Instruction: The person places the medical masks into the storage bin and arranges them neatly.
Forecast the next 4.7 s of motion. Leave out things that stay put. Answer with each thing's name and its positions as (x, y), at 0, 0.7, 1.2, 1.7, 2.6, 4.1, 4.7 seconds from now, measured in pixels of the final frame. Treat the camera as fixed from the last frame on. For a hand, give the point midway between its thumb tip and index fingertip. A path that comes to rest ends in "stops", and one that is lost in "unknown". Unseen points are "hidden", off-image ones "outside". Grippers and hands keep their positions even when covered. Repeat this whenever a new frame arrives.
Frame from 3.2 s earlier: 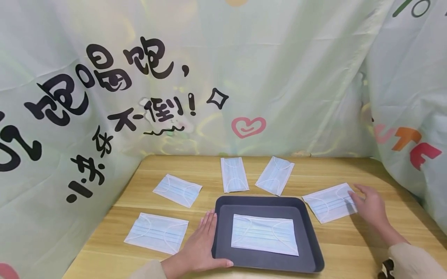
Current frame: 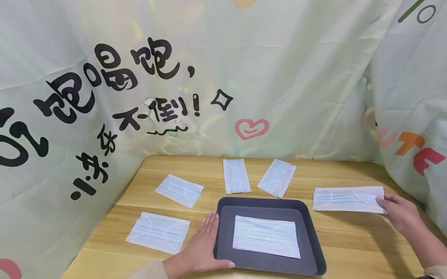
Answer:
light blue medical mask: hidden (337, 188) (315, 197) (295, 208) (264, 229) (266, 235) (266, 235)

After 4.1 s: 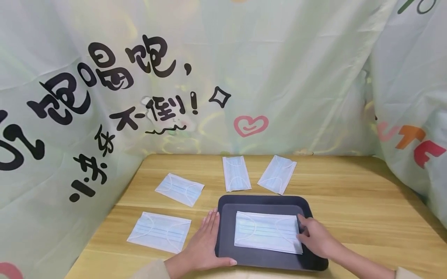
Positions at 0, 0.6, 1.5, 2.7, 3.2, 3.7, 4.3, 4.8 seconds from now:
light blue medical mask: (277, 174) (277, 174) (277, 174) (280, 175) (285, 176) (298, 178) (306, 181) (312, 184)
right hand: (302, 224) (309, 180) (297, 177) (293, 185) (298, 188) (308, 192) (315, 195) (321, 199)

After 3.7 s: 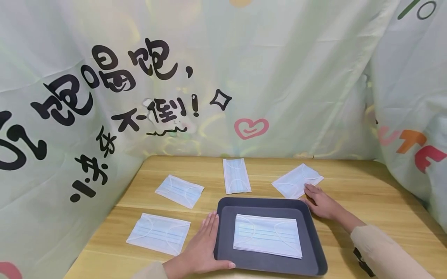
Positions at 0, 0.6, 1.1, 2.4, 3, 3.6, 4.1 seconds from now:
light blue medical mask: (298, 181) (306, 184) (312, 187) (316, 191) (317, 191) (318, 189) (323, 191)
right hand: (308, 195) (315, 199) (321, 203) (343, 183) (345, 186) (347, 190) (354, 190)

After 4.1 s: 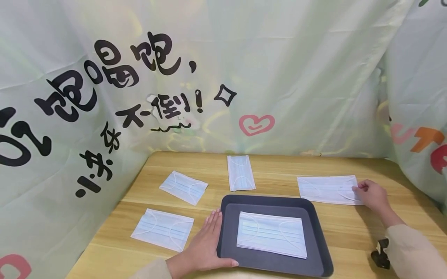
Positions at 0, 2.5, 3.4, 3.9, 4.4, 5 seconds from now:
light blue medical mask: (330, 190) (320, 207) (278, 224) (272, 226) (271, 231) (271, 233)
right hand: (363, 189) (355, 212) (315, 224) (306, 225) (309, 229) (319, 227)

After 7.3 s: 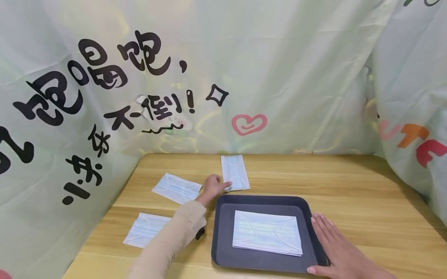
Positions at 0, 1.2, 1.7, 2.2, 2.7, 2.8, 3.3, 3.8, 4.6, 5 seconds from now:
light blue medical mask: (235, 172) (235, 172) (231, 172) (235, 171) (248, 182) (251, 187) (266, 223) (266, 229) stops
left hand: (230, 184) (225, 181) (222, 166) (222, 166) (225, 175) (227, 179) (246, 207) (249, 213) (241, 203) (192, 200)

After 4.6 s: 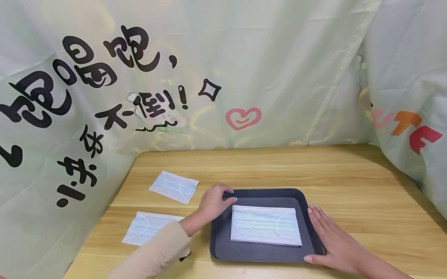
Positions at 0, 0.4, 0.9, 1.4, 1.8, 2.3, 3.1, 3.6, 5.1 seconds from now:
light blue medical mask: (152, 229) (152, 229) (152, 229) (155, 239) (157, 238) (155, 240) (152, 240) (150, 236) (157, 219)
left hand: (238, 197) (189, 196) (142, 213) (136, 223) (138, 229) (137, 231) (134, 231) (133, 222) (139, 204)

